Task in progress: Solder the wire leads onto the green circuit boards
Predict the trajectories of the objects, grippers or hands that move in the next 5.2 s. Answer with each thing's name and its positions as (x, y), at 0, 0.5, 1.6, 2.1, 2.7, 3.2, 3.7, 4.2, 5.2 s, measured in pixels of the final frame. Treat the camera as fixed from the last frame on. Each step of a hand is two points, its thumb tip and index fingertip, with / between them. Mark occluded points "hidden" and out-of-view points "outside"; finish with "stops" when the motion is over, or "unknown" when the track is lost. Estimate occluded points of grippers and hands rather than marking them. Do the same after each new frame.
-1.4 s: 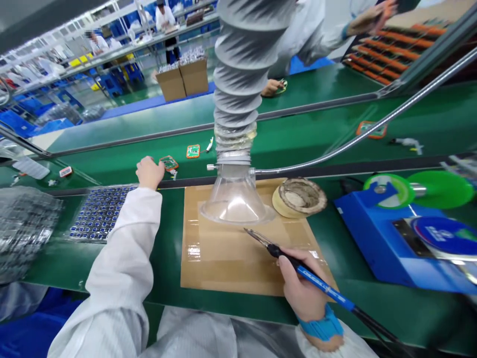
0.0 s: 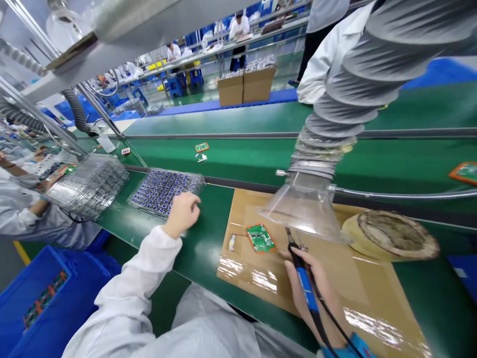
blue and black soldering iron: (304, 280) (282, 279) (306, 295) (315, 288) (330, 301) (332, 303) (327, 300) (328, 303) (456, 343)
green circuit board in orange case: (260, 238) (260, 242) (277, 249) (276, 244) (277, 247) (273, 249) stops
left hand: (192, 208)/(199, 205) (174, 209)/(176, 205) (270, 250)/(264, 253) (271, 257)/(268, 262) (254, 242)/(253, 247) stops
right hand: (284, 262)/(289, 247) (275, 263)/(271, 248) (283, 273)/(288, 258) (281, 258)/(291, 254) (295, 267)/(303, 261) (297, 277)/(297, 272) (293, 274)/(293, 270) (292, 274)/(293, 270) (409, 304)/(419, 294)

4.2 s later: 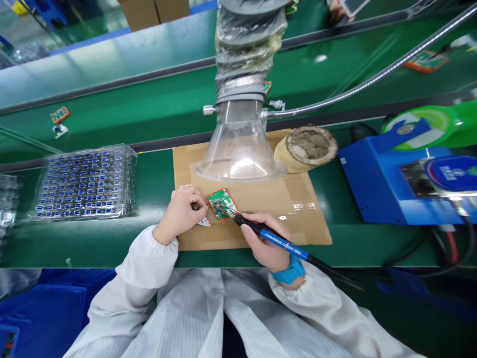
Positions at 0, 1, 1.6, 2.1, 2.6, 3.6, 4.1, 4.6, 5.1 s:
blue and black soldering iron: (271, 237) (354, 227) (323, 221) (321, 221) (324, 220) (253, 231) (258, 231) (263, 231) (269, 241)
green circuit board in orange case: (223, 204) (222, 205) (195, 170) (46, 115) stops
green circuit board in orange case: (267, 88) hidden hidden hidden (224, 121) (223, 225) (217, 239) (211, 253) (221, 227)
left hand: (204, 207)/(203, 214) (204, 207)/(202, 213) (175, 159)/(169, 162) unknown
right hand: (241, 223)/(241, 219) (325, 210)/(330, 198) (299, 207)/(303, 196) (302, 205)/(302, 196) (303, 208)/(302, 199) (236, 224)/(235, 202) unknown

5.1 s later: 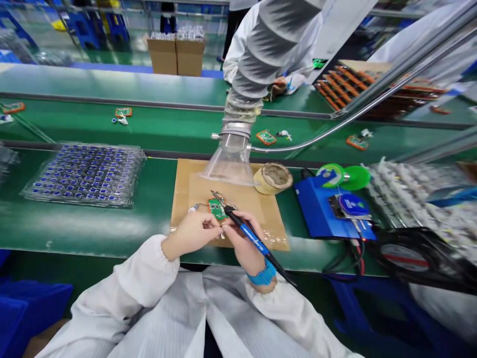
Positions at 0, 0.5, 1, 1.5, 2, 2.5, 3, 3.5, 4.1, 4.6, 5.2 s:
blue and black soldering iron: (247, 232) (246, 228) (247, 229) (258, 231) (251, 233) (253, 234) (249, 234) (249, 235) (251, 235) (249, 235) (262, 236)
green circuit board in orange case: (218, 209) (218, 203) (219, 199) (221, 197) stops
left hand: (225, 231)/(218, 236) (217, 222)/(214, 230) (206, 206)/(202, 215) (204, 206)/(200, 213) (205, 207)/(201, 213) (204, 207)/(201, 213) (205, 206)/(202, 213) (205, 207)/(202, 213) (206, 207)/(202, 213) (205, 207)/(202, 213) (202, 210)/(203, 212)
right hand: (225, 225)/(233, 215) (224, 220)/(232, 212) (230, 218)/(233, 211) (241, 223)/(241, 218) (234, 225)/(234, 221) (237, 225)/(237, 222) (234, 225)/(234, 223) (233, 225)/(233, 223) (235, 225)/(234, 222) (234, 226)/(235, 223) (247, 225)/(247, 221)

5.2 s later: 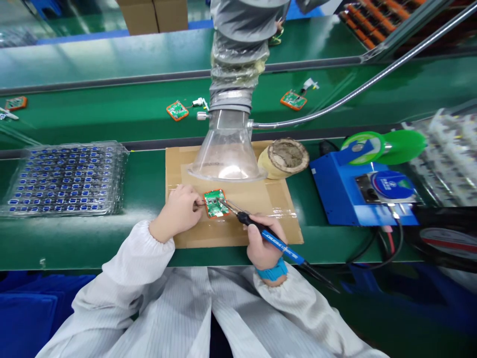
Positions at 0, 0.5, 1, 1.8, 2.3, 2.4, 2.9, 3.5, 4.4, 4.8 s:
blue and black soldering iron: (270, 237) (300, 234) (293, 231) (288, 229) (242, 226) (234, 226) (239, 226) (239, 224) (260, 234) (253, 227)
green circuit board in orange case: (215, 203) (188, 186) (51, 108) stops
green circuit board in orange case: (177, 110) (177, 110) (154, 106) (181, 156) (217, 213) (212, 216) (213, 214) (216, 211) (225, 213) (220, 207)
left hand: (199, 207)/(200, 209) (172, 169)/(170, 173) (170, 129)/(168, 115) (178, 172)/(183, 172) (186, 216)/(209, 212) (179, 217)/(199, 206) (87, 163)/(90, 155) (87, 153)/(91, 155) (224, 227)/(220, 228) (209, 208)/(207, 214)
right hand: (251, 224)/(251, 219) (280, 221)/(280, 218) (275, 220)/(274, 217) (269, 217)/(269, 214) (225, 216)/(227, 200) (220, 218)/(222, 201) (224, 220)/(226, 202) (224, 219)/(226, 202) (229, 223)/(240, 210) (226, 214)/(236, 205)

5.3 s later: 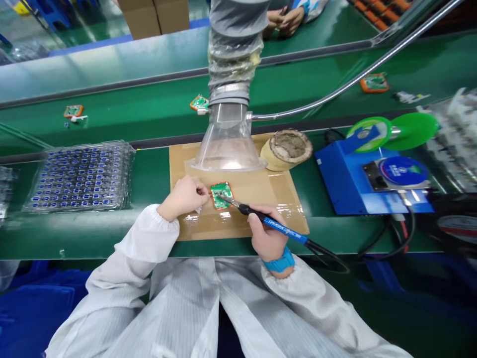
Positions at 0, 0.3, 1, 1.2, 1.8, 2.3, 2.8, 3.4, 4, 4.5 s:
blue and black soldering iron: (272, 224) (263, 222) (261, 223) (259, 224) (263, 226) (279, 223) (289, 223) (285, 221) (285, 224) (275, 218)
green circuit board in orange case: (221, 195) (220, 194) (219, 193) (219, 193) (219, 192) (219, 194) (181, 175) (104, 108) stops
green circuit board in orange case: (199, 103) (199, 103) (199, 103) (199, 103) (199, 103) (199, 103) (199, 103) (186, 133) (174, 162) (218, 202)
left hand: (205, 196)/(204, 202) (204, 196)/(204, 201) (203, 196)/(203, 201) (203, 196)/(203, 201) (203, 196)/(203, 201) (203, 197)/(202, 202) (173, 160)/(169, 161) (160, 119)/(157, 101) (160, 166)/(163, 167) (201, 206)/(203, 208)
right hand: (249, 213)/(249, 208) (240, 213)/(240, 208) (238, 212)/(238, 209) (236, 213)/(237, 210) (240, 214)/(239, 210) (256, 209)/(259, 206) (267, 209)/(270, 206) (264, 209)/(266, 206) (265, 209)/(265, 206) (252, 206)/(254, 200)

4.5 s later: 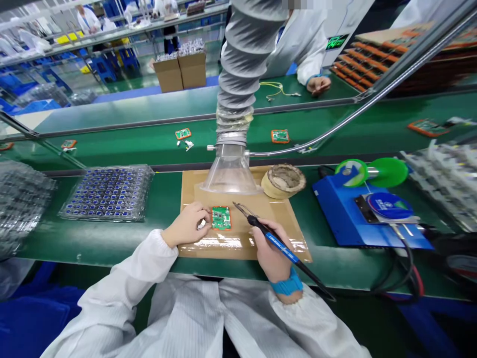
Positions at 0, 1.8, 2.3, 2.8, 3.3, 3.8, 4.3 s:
blue and black soldering iron: (274, 240) (235, 240) (240, 242) (246, 244) (247, 243) (250, 238) (248, 233)
small blue component: hidden (116, 214) (156, 216) hidden hidden hidden hidden
left hand: (208, 224)/(209, 226) (118, 217)/(120, 220) (151, 216)/(152, 218) (226, 237)/(224, 236) (227, 239)/(222, 250) (226, 229)/(224, 234) (222, 228)/(221, 232)
right hand: (253, 227)/(256, 222) (221, 237)/(226, 219) unknown

